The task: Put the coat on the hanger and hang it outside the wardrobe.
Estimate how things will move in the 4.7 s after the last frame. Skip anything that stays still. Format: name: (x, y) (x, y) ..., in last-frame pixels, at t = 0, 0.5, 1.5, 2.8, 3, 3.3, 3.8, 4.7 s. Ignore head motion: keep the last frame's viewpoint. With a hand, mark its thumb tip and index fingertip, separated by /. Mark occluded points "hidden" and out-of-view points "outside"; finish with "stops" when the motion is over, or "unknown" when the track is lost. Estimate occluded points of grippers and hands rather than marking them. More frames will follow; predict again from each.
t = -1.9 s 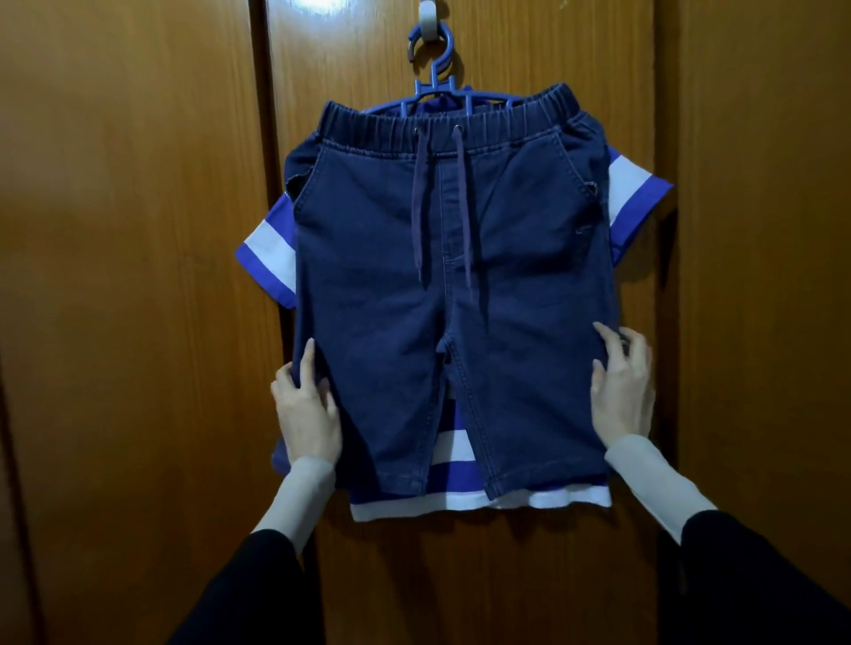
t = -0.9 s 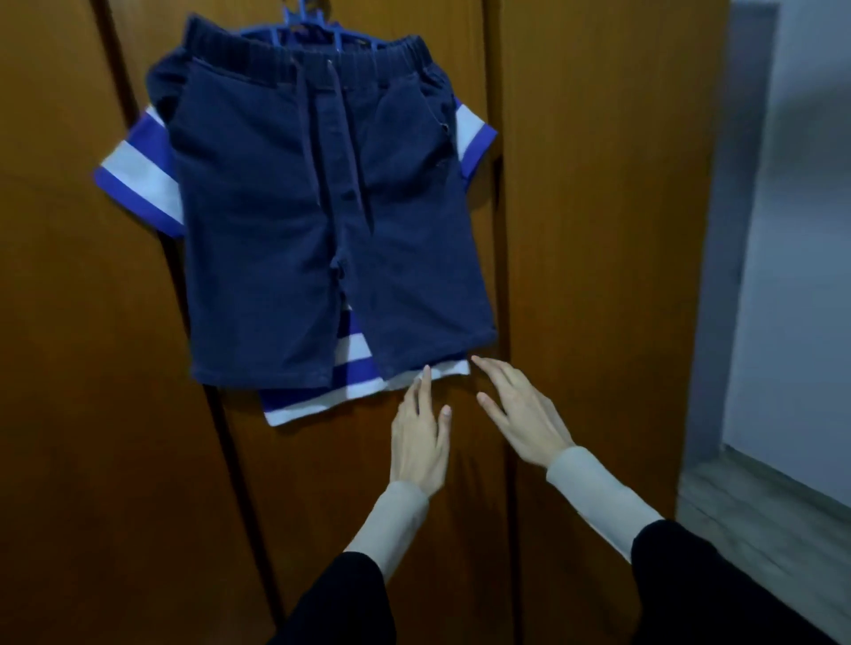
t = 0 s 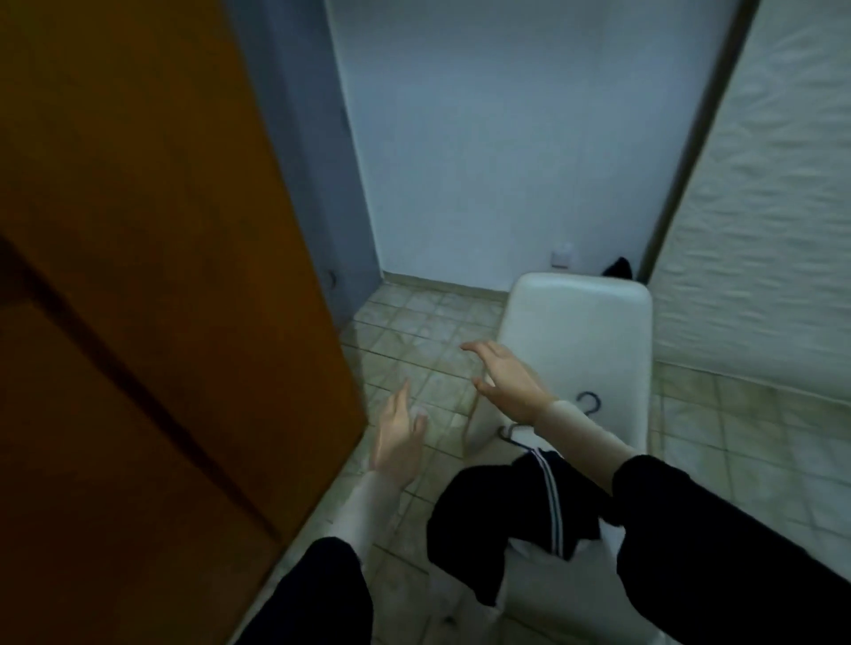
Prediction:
black varsity jacket with white sleeves and bear patches: (512, 512) (512, 512) (512, 512) (516, 503) (514, 508) (513, 508) (523, 507) (544, 499)
left hand: (424, 404)/(406, 375) (503, 453)/(488, 428) (466, 526)/(454, 494) (452, 477)/(441, 471) (458, 498)/(451, 488) (471, 500)/(469, 491) (467, 486)/(471, 480) (518, 474)/(506, 460)
right hand: (473, 379)/(463, 345) (564, 431)/(555, 407) (483, 512)/(474, 473) (488, 462)/(488, 444) (481, 486)/(473, 446) (480, 468)/(480, 477) (504, 476)/(503, 472) (596, 474)/(594, 457)

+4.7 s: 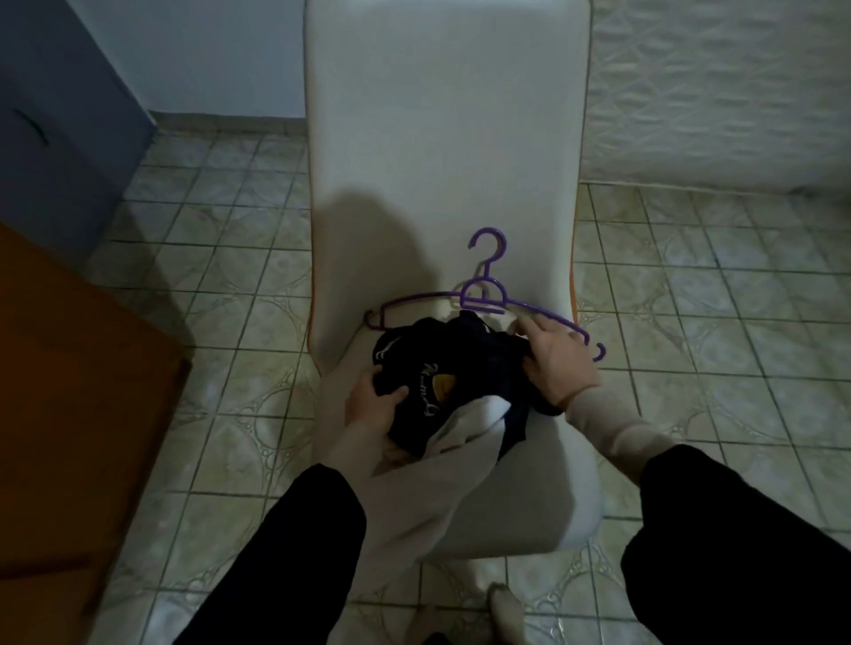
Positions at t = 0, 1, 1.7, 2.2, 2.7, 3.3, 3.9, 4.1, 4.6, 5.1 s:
black varsity jacket with white sleeves and bear patches: (449, 406) (427, 367) (442, 307) (456, 411) (468, 415) (462, 392) (467, 400) (463, 368) (495, 29) hidden
left hand: (406, 387)/(384, 368) (346, 323)/(341, 320) (289, 230)/(283, 233) (398, 356)/(399, 354) (487, 325)/(493, 309) (465, 257)/(474, 241) (491, 261)/(492, 242) (482, 173)/(485, 161) unknown
right hand: (522, 357)/(513, 330) (477, 279)/(485, 270) (604, 131)/(602, 138) (536, 322)/(539, 318) (550, 330)/(557, 330) (573, 270)/(561, 266) (588, 252)/(585, 243) (641, 167)/(633, 161) outside unknown

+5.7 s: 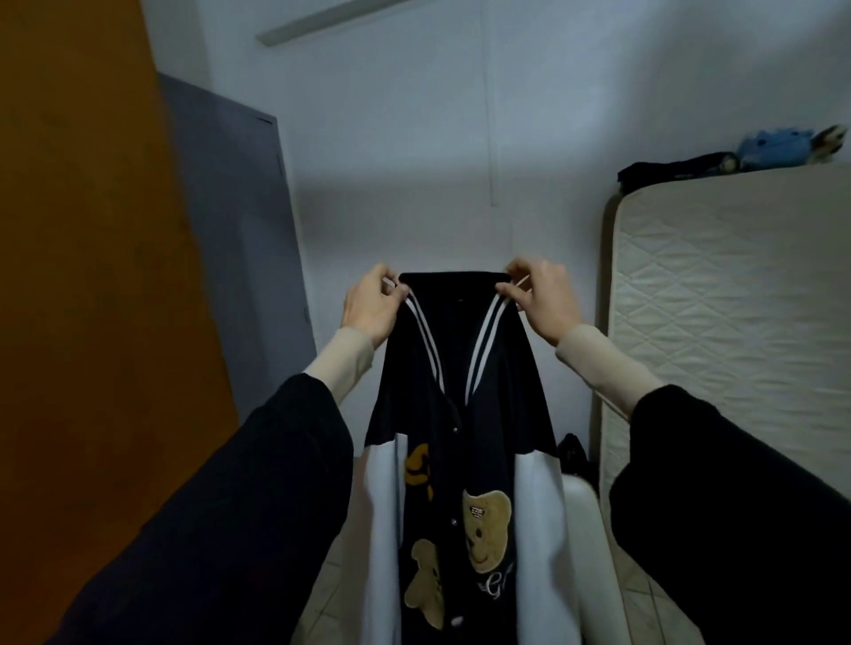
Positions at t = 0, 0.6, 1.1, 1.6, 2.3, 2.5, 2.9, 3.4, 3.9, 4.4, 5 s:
black varsity jacket with white sleeves and bear patches: (459, 492) outside outside outside outside outside outside (413, 580) (377, 572) stops
purple plastic hanger: outside outside outside outside outside outside (518, 554) (484, 443) (487, 450) (470, 448) (429, 461)
left hand: (405, 284)/(401, 290) (408, 504)/(403, 507) (431, 577)/(433, 565) (452, 615)/(449, 609) (449, 604)/(446, 600) (441, 586)/(440, 585) (422, 527)/(423, 524) (393, 415)/(388, 414) (363, 410)/(359, 409) (354, 409)/(352, 403) (390, 408)/(389, 398)
right hand: (497, 284)/(501, 281) (478, 493)/(480, 491) (489, 557)/(490, 557) (518, 622)/(518, 622) outside (550, 621)/(551, 626) (534, 537)/(540, 552) (516, 424)/(516, 442) (511, 422)/(522, 442) (492, 412)/(511, 435) (440, 426)/(459, 449)

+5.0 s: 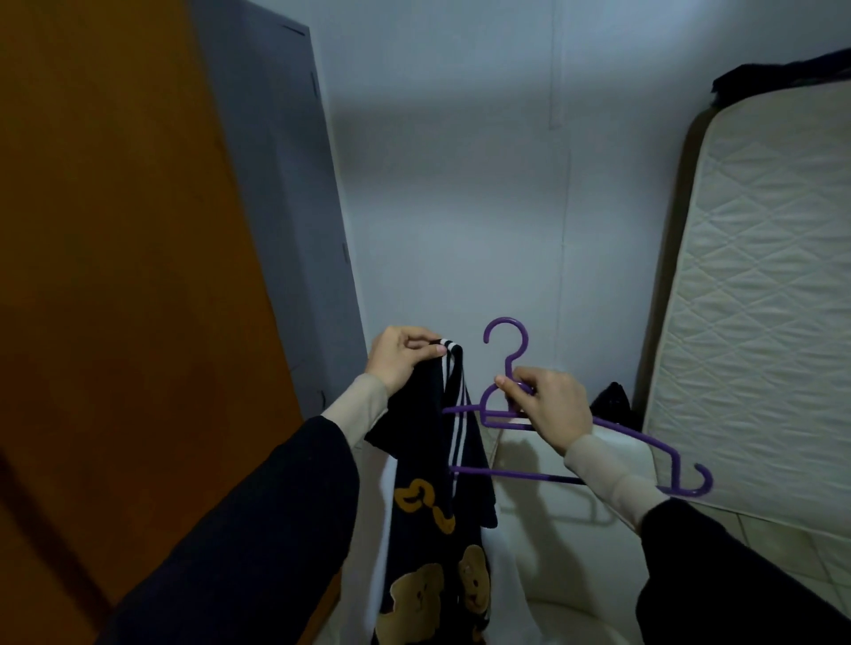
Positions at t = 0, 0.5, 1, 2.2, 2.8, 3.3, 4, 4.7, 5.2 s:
black varsity jacket with white sleeves and bear patches: (428, 521) (439, 539) (428, 555) (417, 512) (390, 521) (409, 530) (468, 528) stops
purple plastic hanger: (509, 423) (503, 429) (510, 416) (457, 317) (406, 324) (387, 370) (435, 379) (449, 378) (436, 371)
left hand: (442, 353)/(440, 342) (460, 369)/(460, 362) (456, 383)/(454, 380) (406, 322)/(401, 315) (359, 326)/(359, 321) (340, 364)/(348, 362) (393, 361)/(387, 363) (403, 350)/(398, 350) (392, 348)/(389, 350)
right hand: (497, 375)/(517, 401) (486, 368)/(505, 401) (489, 348)/(497, 378) (480, 429)/(484, 428) (495, 476)/(503, 470) (548, 418)/(546, 410) (561, 323)/(558, 319) (612, 341)/(613, 338) (574, 320)/(574, 318)

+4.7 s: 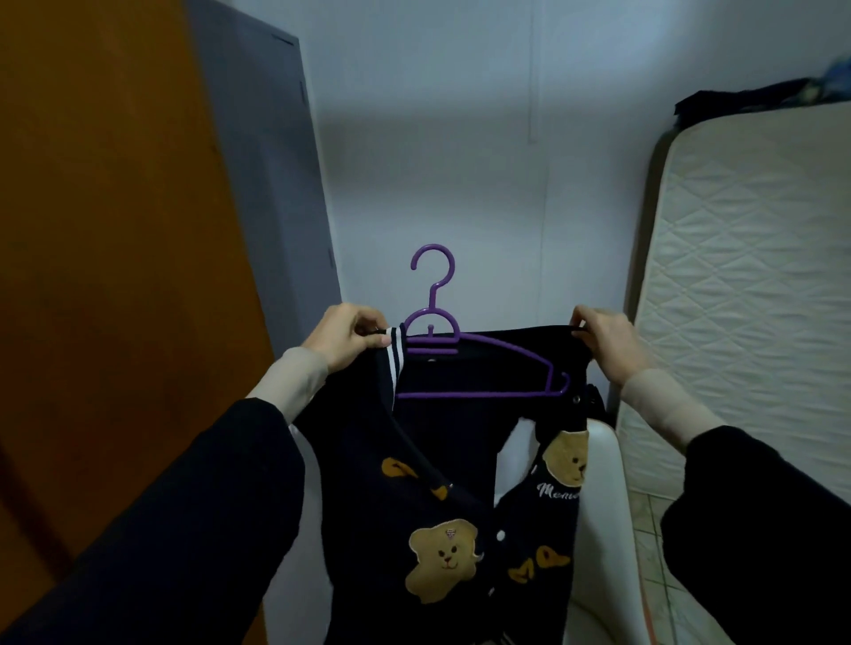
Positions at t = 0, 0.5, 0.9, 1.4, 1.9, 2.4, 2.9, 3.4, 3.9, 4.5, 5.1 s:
black varsity jacket with white sleeves and bear patches: (452, 499) (448, 496) (466, 465) (470, 459) (502, 537) (519, 518) (528, 477) (528, 472) (527, 489) (527, 479) (526, 495)
purple plastic hanger: (432, 352) (421, 349) (441, 313) (475, 315) (504, 388) (524, 400) (530, 385) (528, 392) (532, 417) (531, 409) (530, 410)
left hand: (391, 338)/(386, 338) (380, 337)/(378, 339) (402, 308)/(397, 306) (433, 308)/(433, 304) (462, 381)/(464, 378) (489, 389)/(489, 384) (501, 376)/(501, 373) (503, 381)/(501, 380) (507, 407)/(504, 409) (488, 417)/(495, 411) (516, 486)/(505, 481)
right hand: (577, 332)/(577, 329) (543, 312)/(543, 311) (481, 340)/(484, 336) (515, 320)/(526, 299) (543, 364)/(555, 380) (552, 388)/(556, 391) (554, 372)/(555, 372) (548, 379)/(551, 377) (552, 404)/(555, 407) (548, 408)/(542, 404) (528, 488)/(532, 488)

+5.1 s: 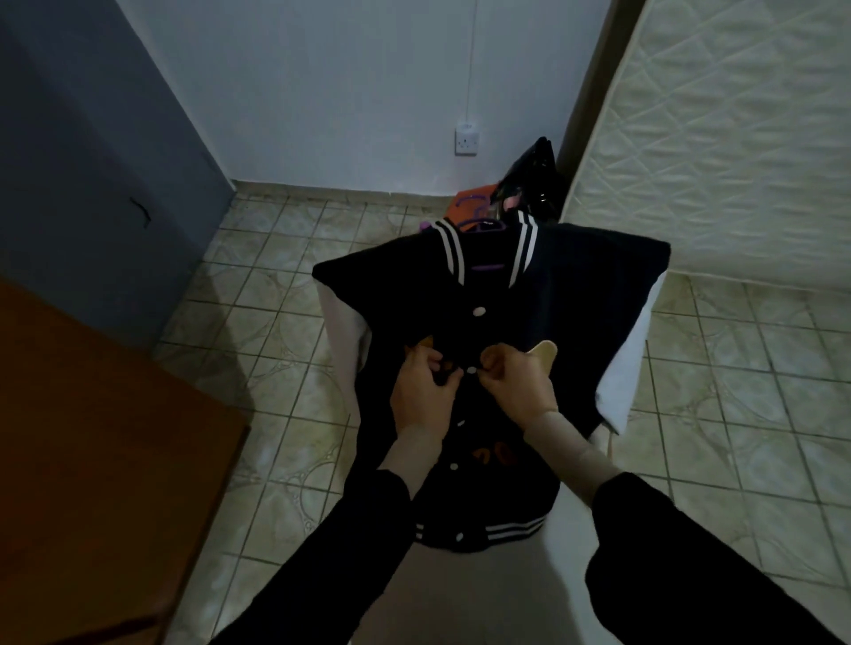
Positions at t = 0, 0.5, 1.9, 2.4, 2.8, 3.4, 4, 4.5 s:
left hand: (459, 368)/(441, 360) (438, 362)/(428, 371) (474, 397)/(464, 393) (461, 403)/(461, 402) (463, 413)/(469, 406) (464, 411)/(463, 409) (463, 416)/(462, 409) (468, 420)/(468, 414)
right hand: (479, 367)/(483, 363) (472, 364)/(488, 361) (481, 401)/(488, 390) (479, 416)/(479, 399) (473, 415)/(475, 405) (470, 418)/(474, 406) (474, 425)/(474, 417) (473, 422)/(474, 416)

